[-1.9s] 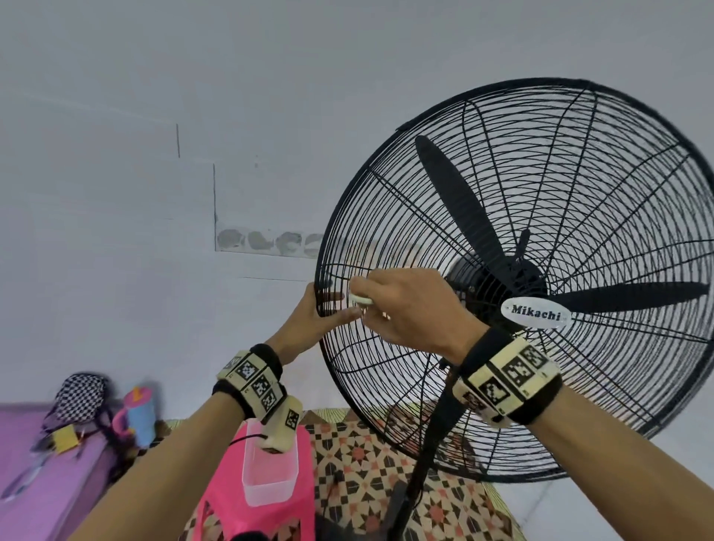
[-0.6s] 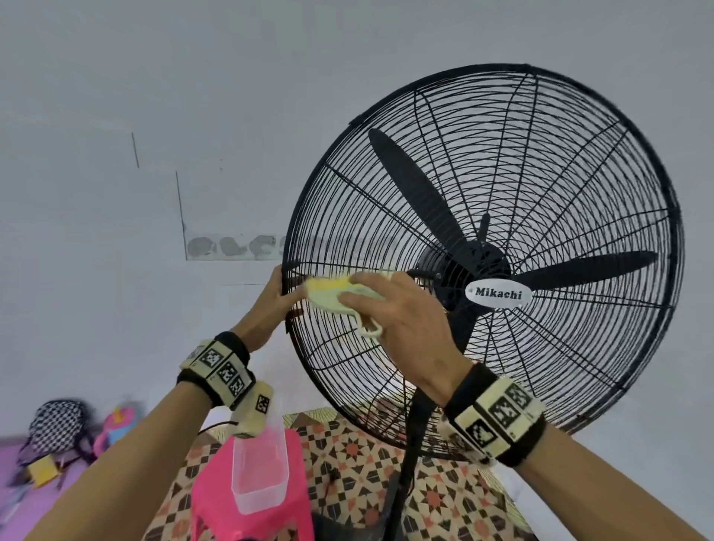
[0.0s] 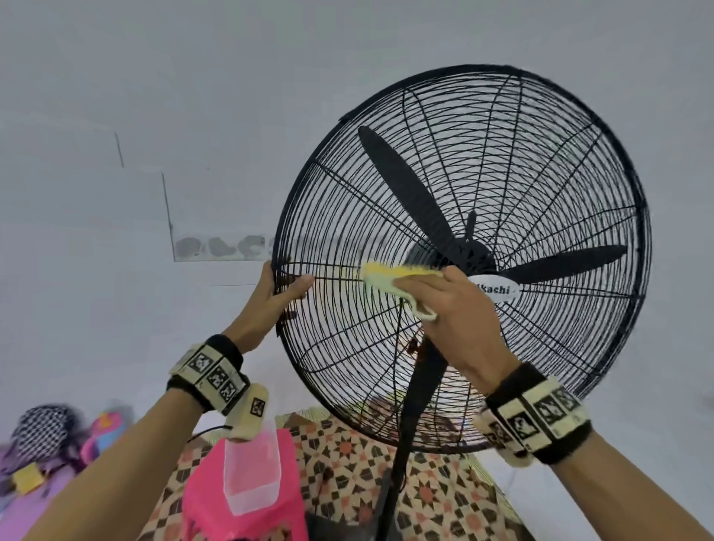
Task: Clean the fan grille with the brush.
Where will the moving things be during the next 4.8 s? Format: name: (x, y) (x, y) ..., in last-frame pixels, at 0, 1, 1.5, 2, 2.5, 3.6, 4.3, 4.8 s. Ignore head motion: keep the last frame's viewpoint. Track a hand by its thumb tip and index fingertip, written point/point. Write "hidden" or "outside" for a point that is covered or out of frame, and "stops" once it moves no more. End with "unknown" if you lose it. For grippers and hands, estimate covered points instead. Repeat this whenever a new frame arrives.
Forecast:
pale green brush with yellow bristles: (393, 279) (418, 289) (426, 296) (481, 298) (454, 301) (311, 387) (292, 312) (304, 332)
left hand: (310, 273)/(292, 254) (317, 283)/(297, 259) (318, 285)/(300, 262) (318, 285)/(300, 262) (316, 287)/(297, 264) (287, 258)/(307, 276) (289, 257)/(309, 281) (287, 256)/(305, 287)
right hand: (417, 315)/(399, 283) (412, 304)/(405, 310) (435, 312)/(427, 320) (481, 311)/(473, 318) (470, 318)/(462, 327) (275, 430)/(284, 431) (255, 346)/(262, 336) (279, 365)/(281, 365)

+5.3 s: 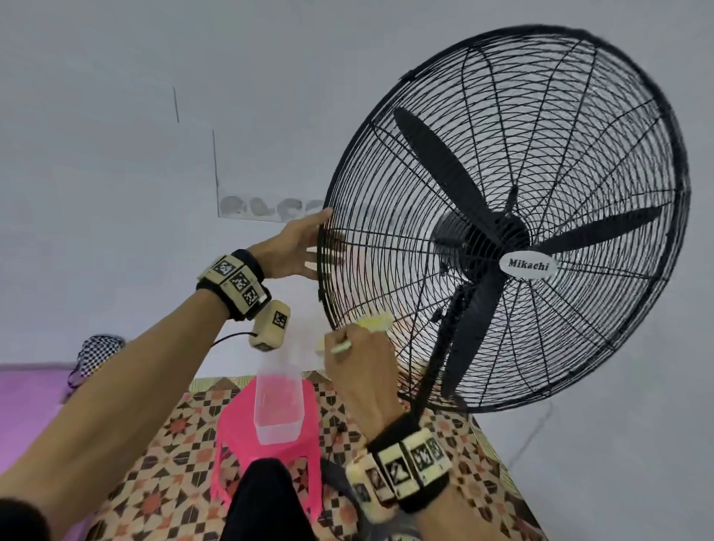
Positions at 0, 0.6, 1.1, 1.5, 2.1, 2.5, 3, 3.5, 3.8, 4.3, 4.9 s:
pale green brush with yellow bristles: (363, 328) (365, 274) (381, 322) (386, 320) (406, 286) (410, 311) (449, 266) (433, 302) (454, 288) (478, 268) (486, 282)
left hand: (330, 211)/(345, 243) (333, 206)/(348, 240) (349, 220)/(348, 241) (348, 220)/(348, 243) (347, 218)/(350, 239) (344, 220)/(348, 239) stops
right hand: (330, 327)/(330, 337) (361, 286)/(349, 294) (371, 310)/(363, 321) (383, 301)/(375, 317) (391, 290)/(390, 304) (399, 294)/(395, 311) (446, 270)/(436, 280) (446, 287)/(431, 302) (468, 280)/(450, 290) (488, 274)/(472, 280) (502, 278)/(487, 288)

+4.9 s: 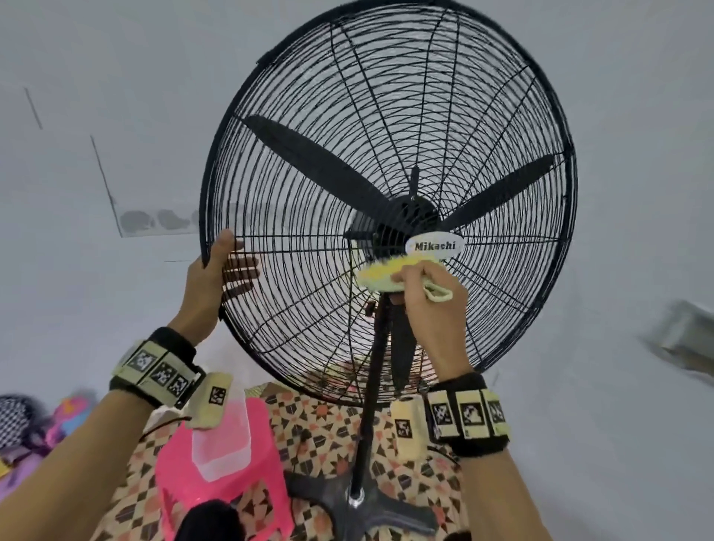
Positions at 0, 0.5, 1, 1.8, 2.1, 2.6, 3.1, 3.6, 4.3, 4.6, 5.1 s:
pale green brush with yellow bristles: (394, 273) (401, 268) (414, 268) (423, 280) (404, 290) (367, 308) (337, 335) (334, 339) (308, 354) (267, 375) (283, 375)
left hand: (228, 231)/(244, 246) (231, 232)/(249, 245) (228, 233)/(247, 247) (229, 235)/(246, 245) (231, 249)/(248, 256) (253, 288)/(254, 277) (252, 290)/(257, 281) (253, 291)/(256, 280) (253, 292)/(257, 280) (254, 295)/(255, 282) (251, 302)/(257, 286)
right hand: (408, 267)/(396, 280) (409, 270)/(398, 282) (431, 265)/(421, 261) (418, 294)/(450, 264) (406, 302)/(445, 268) (367, 322)/(403, 282) (350, 343)/(381, 301) (328, 354)/(368, 317) (303, 368)/(317, 345) (228, 431)/(241, 404) (228, 420)/(232, 394)

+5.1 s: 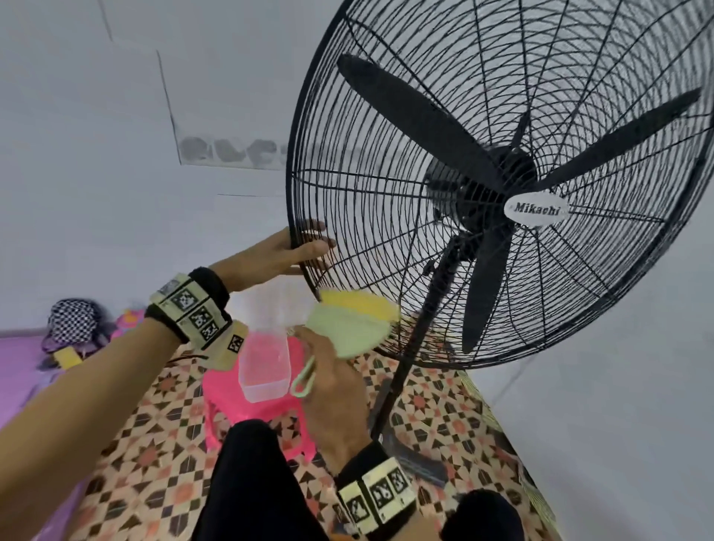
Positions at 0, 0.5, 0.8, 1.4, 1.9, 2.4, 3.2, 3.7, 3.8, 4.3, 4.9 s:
pale green brush with yellow bristles: (350, 321) (348, 330) (340, 317) (336, 340) (363, 396) (359, 357) (336, 334) (334, 327) (358, 355) (378, 367) (381, 364)
left hand: (326, 243)/(328, 227) (330, 247)/(327, 231) (330, 248)/(328, 231) (327, 247)/(325, 229) (325, 246)/(325, 231) (332, 248)/(324, 236) (341, 263)/(327, 236) stops
right hand: (296, 356)/(300, 331) (288, 360)/(292, 343) (297, 348)/(301, 325) (277, 411)/(295, 351) (377, 413)/(397, 379) (342, 356)/(350, 351) (335, 350)/(344, 341) (335, 345)/(343, 335) (359, 362)/(372, 350) (372, 373)/(386, 357) (385, 365)/(399, 355)

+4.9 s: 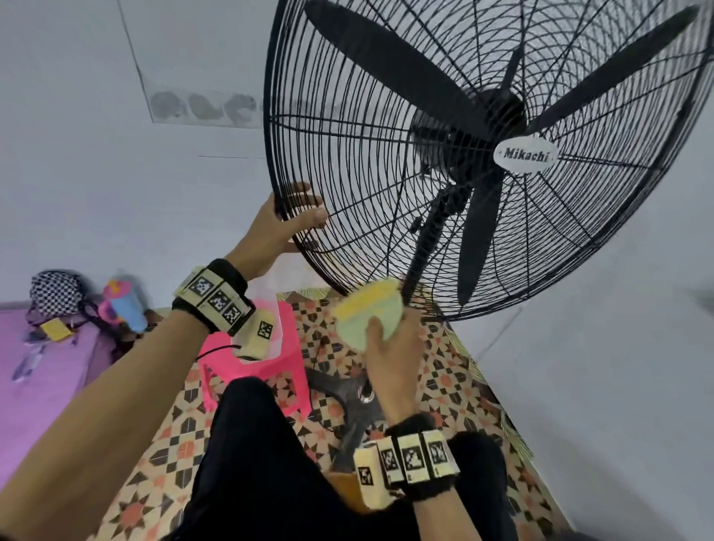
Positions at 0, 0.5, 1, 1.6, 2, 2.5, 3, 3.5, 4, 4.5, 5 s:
pale green brush with yellow bristles: (368, 315) (349, 286) (360, 273) (398, 301) (404, 302) (348, 266) (397, 259) (390, 230) (429, 245) (420, 220) (447, 228)
left hand: (324, 214)/(311, 193) (327, 214)/(312, 198) (326, 212)/(312, 194) (323, 208)/(316, 199) (329, 215)/(313, 204) (327, 222)/(308, 213) (334, 221)/(312, 213) (337, 224)/(312, 209) (337, 228)/(305, 208) stops
right hand: (373, 315)/(386, 306) (359, 291)/(374, 283) (374, 281)/(383, 271) (403, 290)/(420, 273) (410, 302)/(431, 281) (319, 328)/(349, 262) (392, 260)/(400, 258) (389, 243)/(396, 246) (423, 249)/(432, 253) (421, 234)/(430, 241) (439, 232)/(451, 241)

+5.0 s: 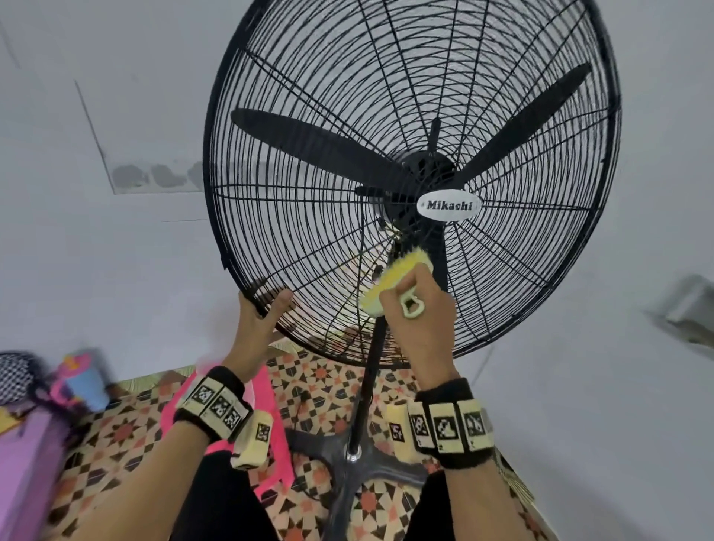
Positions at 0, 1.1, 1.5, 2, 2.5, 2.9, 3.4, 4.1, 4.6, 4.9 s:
pale green brush with yellow bristles: (395, 282) (413, 268) (420, 259) (416, 230) (432, 253) (451, 257) (443, 257) (441, 261) (419, 296) (423, 296)
left hand: (291, 294)/(260, 273) (293, 299)/(258, 274) (292, 302)/(258, 276) (290, 300)/(263, 275) (287, 296)/(263, 274) (289, 296)/(262, 274) (326, 327)/(298, 305) (324, 321)/(290, 306) (323, 327)/(293, 309) (323, 325)/(287, 307)
right hand: (388, 286)/(400, 294) (412, 273)/(425, 279) (418, 268)/(432, 272) (424, 237)/(436, 252) (437, 249)/(452, 265) (444, 252)/(456, 266) (457, 274)/(482, 239) (458, 280)/(478, 249) (440, 312)/(458, 281) (446, 311)/(468, 281)

